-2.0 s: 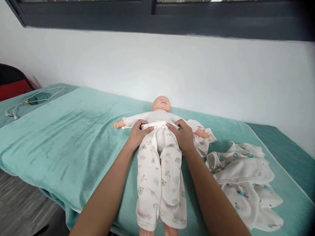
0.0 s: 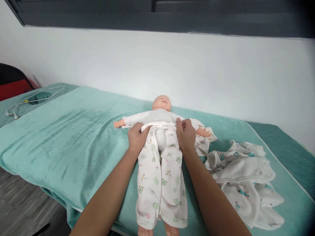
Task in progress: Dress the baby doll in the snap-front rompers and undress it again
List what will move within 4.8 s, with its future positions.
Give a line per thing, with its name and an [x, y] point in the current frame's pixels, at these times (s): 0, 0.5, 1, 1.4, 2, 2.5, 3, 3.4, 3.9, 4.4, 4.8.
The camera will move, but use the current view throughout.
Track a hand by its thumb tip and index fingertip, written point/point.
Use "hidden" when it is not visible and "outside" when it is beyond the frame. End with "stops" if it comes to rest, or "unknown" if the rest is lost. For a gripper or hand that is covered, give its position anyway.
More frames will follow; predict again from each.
white baby pants with green print: [161, 172] [161, 172] [160, 172] [160, 172] [161, 175] [162, 178] [160, 175] [160, 178] [160, 181] [160, 182] [159, 185]
left hand: [149, 125]/[143, 132] [148, 126]/[142, 132] [147, 125]/[140, 134] [146, 125]/[140, 133] [144, 128]/[142, 134] [142, 138]/[139, 146] [141, 136]/[143, 138] [144, 143]/[142, 144] [140, 144]/[137, 151] [141, 156]/[138, 156] [148, 166]/[140, 151]
right hand: [178, 119]/[180, 127] [178, 120]/[182, 131] [174, 131]/[179, 136] [174, 139]/[176, 136] [176, 136]/[182, 142] [173, 151]/[173, 142] [173, 143]/[179, 148] [170, 152]/[171, 147] [168, 154]/[173, 155] [168, 152]/[174, 151] [167, 166]/[167, 165]

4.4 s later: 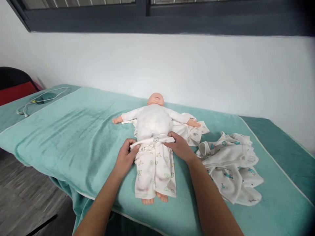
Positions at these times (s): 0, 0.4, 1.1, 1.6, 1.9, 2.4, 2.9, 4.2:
white baby pants with green print: [155, 167] [153, 169] [152, 151] [151, 157] [152, 157] [152, 157] [151, 156] outside
left hand: [138, 145]/[136, 146] [144, 153]/[137, 142] [144, 135]/[140, 127] [146, 162]/[140, 147] [150, 186]/[141, 143] [151, 175]/[141, 145] [150, 169]/[138, 143] outside/[126, 221]
right hand: [162, 142]/[168, 142] [160, 153]/[161, 153] [157, 148]/[160, 135] [159, 149]/[158, 142] [158, 153]/[158, 142] [156, 170]/[155, 146] [154, 175]/[159, 150] outside/[192, 215]

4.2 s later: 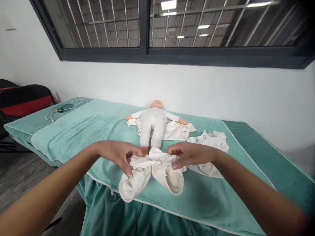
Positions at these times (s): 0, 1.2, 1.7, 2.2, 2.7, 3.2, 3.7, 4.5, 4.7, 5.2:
baby doll with white cloth body: [154, 122] [154, 122] [154, 122] [154, 122] [154, 122] [156, 121] [134, 108] [113, 111] stops
white baby pants with green print: [152, 169] [142, 136] [133, 137] [133, 136] [134, 140] [133, 140] [133, 140] [133, 140] [133, 140] [147, 134]
left hand: [132, 176]/[139, 164] [123, 90]/[117, 89] [134, 97]/[132, 84] [132, 125]/[131, 116] [138, 125]/[135, 122] [150, 114]/[153, 118] [128, 99]/[130, 105] [107, 106]/[109, 112] [105, 109]/[103, 109] [145, 133]/[145, 132]
right hand: [171, 166]/[174, 162] [161, 94]/[173, 103] [125, 103]/[143, 100] [145, 122]/[146, 121] [157, 119]/[158, 117] [157, 105]/[162, 108] [142, 95]/[145, 100] [130, 101]/[132, 104] [146, 111]/[151, 115] [160, 120]/[162, 123]

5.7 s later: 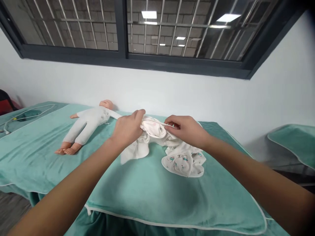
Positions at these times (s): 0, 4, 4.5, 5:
left hand: [139, 122]/[141, 116] [144, 135]/[144, 130] [181, 164]/[183, 166] [172, 153]/[172, 156]

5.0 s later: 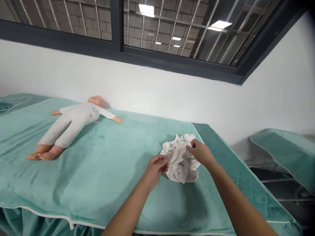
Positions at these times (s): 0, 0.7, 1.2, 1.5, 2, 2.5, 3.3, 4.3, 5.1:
white snap-front top with teal print: [181, 161] [171, 120] [119, 159] [116, 163] [117, 164] [117, 164] [121, 166] [135, 140] [134, 146]
white baby pants with teal print: [181, 140] [144, 142] [152, 148] [157, 152] [175, 158] [182, 158] [192, 158] stops
left hand: [168, 159]/[168, 161] [167, 156]/[165, 147] unknown
right hand: [188, 146]/[193, 148] [189, 87]/[194, 92] [137, 116]/[137, 117] [137, 147]/[141, 134] [170, 150]/[169, 140] unknown

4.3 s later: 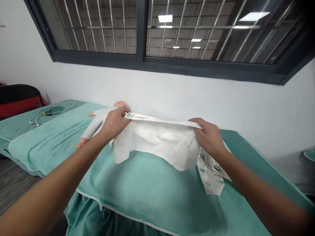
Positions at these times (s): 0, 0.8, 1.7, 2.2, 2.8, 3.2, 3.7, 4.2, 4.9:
white snap-front top with teal print: [157, 140] [153, 148] [156, 143] [156, 143] [155, 143] [153, 141] [153, 141] [154, 141] [156, 140]
left hand: [130, 117]/[130, 116] [147, 141]/[149, 139] [151, 129]/[149, 124] [151, 130]/[148, 127] [150, 131]/[147, 127] [130, 131]/[129, 126] [126, 131]/[124, 127] unknown
right hand: [198, 128]/[188, 122] [157, 140]/[155, 135] [161, 132]/[165, 127] [161, 132]/[164, 128] [154, 133]/[156, 129] [153, 134]/[155, 129] [145, 133]/[144, 129] [144, 127]/[146, 123] [141, 127]/[141, 121]

